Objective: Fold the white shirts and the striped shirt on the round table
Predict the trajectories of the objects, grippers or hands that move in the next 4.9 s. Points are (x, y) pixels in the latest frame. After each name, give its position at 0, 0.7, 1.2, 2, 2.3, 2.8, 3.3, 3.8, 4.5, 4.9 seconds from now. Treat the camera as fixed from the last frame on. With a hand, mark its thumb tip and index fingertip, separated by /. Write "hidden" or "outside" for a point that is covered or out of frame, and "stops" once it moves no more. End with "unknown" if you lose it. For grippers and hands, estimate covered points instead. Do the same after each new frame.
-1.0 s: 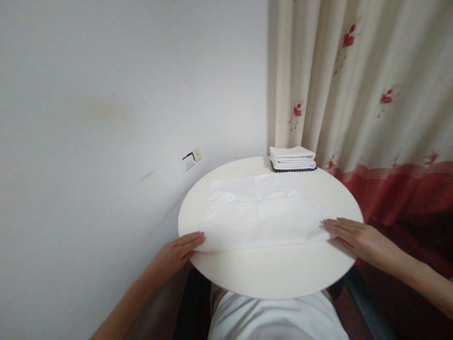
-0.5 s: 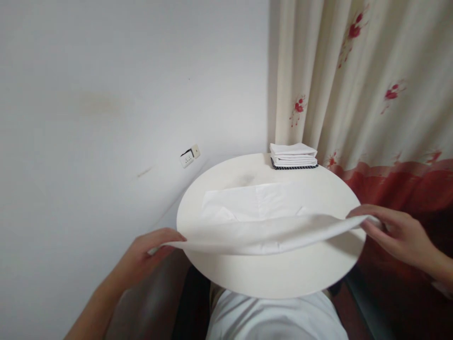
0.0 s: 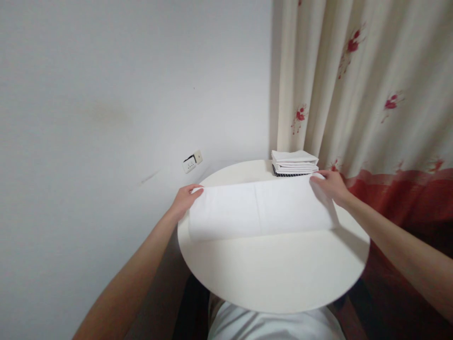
white shirt: (259, 208) (260, 212) (267, 213) (262, 213) (258, 213) (260, 213) (258, 213) (262, 213) (261, 213) (261, 217)
left hand: (204, 190)/(204, 189) (251, 200)/(251, 194) (262, 208)/(262, 198) (217, 215)/(218, 206) (226, 204)/(225, 195) (252, 208)/(251, 198) (216, 199)/(211, 193) (246, 217)/(247, 207) (250, 205)/(250, 194) (259, 206)/(259, 197)
right hand: (312, 178)/(310, 178) (271, 197)/(269, 191) (290, 193)/(293, 187) (302, 200)/(302, 191) (285, 193)/(285, 185) (268, 203)/(269, 193) (293, 189)/(294, 180) (279, 213)/(279, 203) (274, 198)/(271, 189) (261, 203)/(258, 195)

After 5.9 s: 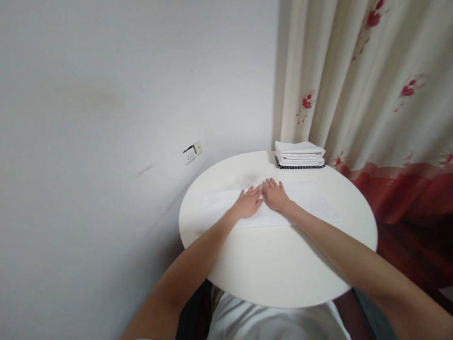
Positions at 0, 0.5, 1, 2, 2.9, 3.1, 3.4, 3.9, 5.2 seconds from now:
white shirt: (263, 210) (265, 205) (265, 207) (256, 206) (255, 209) (254, 208) (254, 209) (264, 198) (270, 195)
left hand: (262, 199)/(264, 190) (260, 199)/(261, 190) (260, 199)/(261, 190) (219, 200)/(216, 192) (210, 209)/(208, 203) (209, 204)/(205, 191) (211, 215)/(211, 202) (213, 185)/(219, 171) (249, 172)/(252, 168)
right hand: (264, 192)/(263, 184) (281, 186)/(283, 180) (269, 187)/(269, 180) (262, 197)/(262, 188) (255, 204)/(255, 195) (255, 204)/(254, 195) (255, 204)/(253, 197) (242, 208)/(242, 208) (279, 178)/(275, 171)

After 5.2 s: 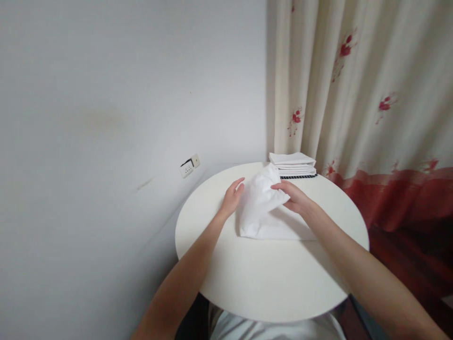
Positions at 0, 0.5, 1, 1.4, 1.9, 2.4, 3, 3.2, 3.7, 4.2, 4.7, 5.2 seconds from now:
white shirt: (263, 206) (277, 203) (281, 209) (283, 210) (283, 211) (289, 213) (285, 219) (284, 217) (281, 214) (281, 212) (281, 213) (287, 216)
left hand: (243, 185)/(246, 180) (252, 215)/(253, 191) (249, 228)/(265, 211) (260, 191)/(262, 184) (267, 184)/(266, 191) (285, 204)/(288, 196) (285, 211)/(290, 205) (283, 209)/(289, 203) (266, 197)/(264, 191) (268, 229)/(274, 212) (257, 232)/(268, 216) (287, 221)/(287, 209)
right hand: (270, 190)/(267, 183) (279, 179)/(275, 172) (300, 209)/(295, 203) (303, 212)/(298, 205) (305, 210)/(299, 204) (305, 208)/(301, 203) (294, 202)/(288, 191) (287, 204)/(286, 195) (291, 203)/(295, 194) stops

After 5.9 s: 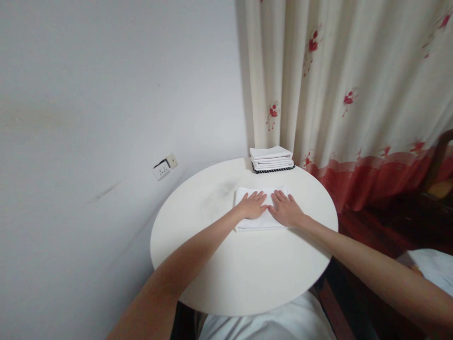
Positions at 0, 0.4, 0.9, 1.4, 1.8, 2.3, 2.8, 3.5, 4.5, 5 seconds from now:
left hand: (266, 206)/(267, 196) (257, 199)/(258, 190) (235, 188)/(237, 188) (265, 213)/(266, 203) (264, 212)/(265, 203) (260, 209)/(263, 200) (258, 223)/(264, 211) (235, 229)/(256, 218) (241, 209)/(240, 200) (246, 207)/(245, 193)
right hand: (270, 207)/(273, 195) (261, 203)/(260, 193) (271, 195)/(273, 187) (272, 195)/(274, 187) (273, 194)/(274, 188) (267, 204)/(267, 194) (269, 202)/(269, 192) (269, 201)/(269, 192) (288, 206)/(289, 202) (286, 208)/(289, 209)

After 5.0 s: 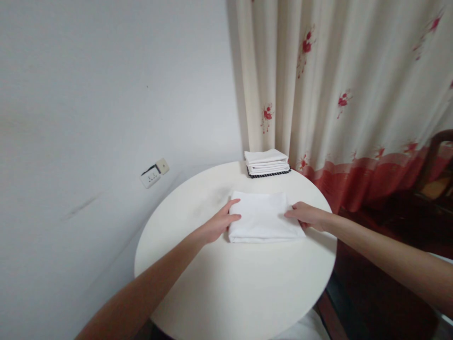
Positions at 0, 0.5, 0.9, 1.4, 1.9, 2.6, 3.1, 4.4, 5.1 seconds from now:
white shirt: (263, 216) (263, 215) (258, 216) (264, 177) (266, 144) (265, 154) stops
left hand: (241, 217)/(240, 202) (241, 222)/(240, 201) (235, 223)/(233, 206) (241, 178)/(239, 164) (253, 142)/(248, 137) (252, 154)/(250, 151) (269, 160)/(269, 157) (234, 203)/(237, 194) (236, 210)/(239, 200)
right hand: (284, 218)/(287, 218) (282, 211)/(283, 205) (278, 207)/(273, 208) (281, 173)/(279, 169) (276, 138)/(277, 138) (277, 150)/(280, 151) (265, 151)/(266, 149) (240, 192)/(238, 183) (240, 209)/(240, 200)

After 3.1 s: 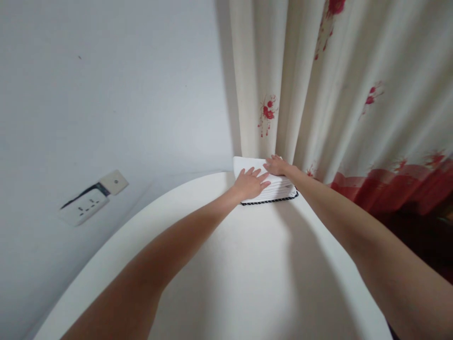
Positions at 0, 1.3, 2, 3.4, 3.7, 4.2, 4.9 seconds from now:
white shirt: (260, 169) (264, 177) (264, 177) (264, 177) (264, 177) (260, 173) (190, 263)
left hand: (270, 183)/(270, 176) (213, 265)/(220, 241) (217, 275)/(223, 250) (213, 271)/(221, 252) (212, 272)/(221, 252) (211, 272)/(220, 250) (162, 238)/(167, 228)
right hand: (264, 164)/(266, 159) (223, 248)/(222, 227) (223, 277)/(224, 251) (229, 263)/(225, 242) (251, 201)/(250, 183) (258, 178)/(257, 174) (185, 323)/(163, 332)

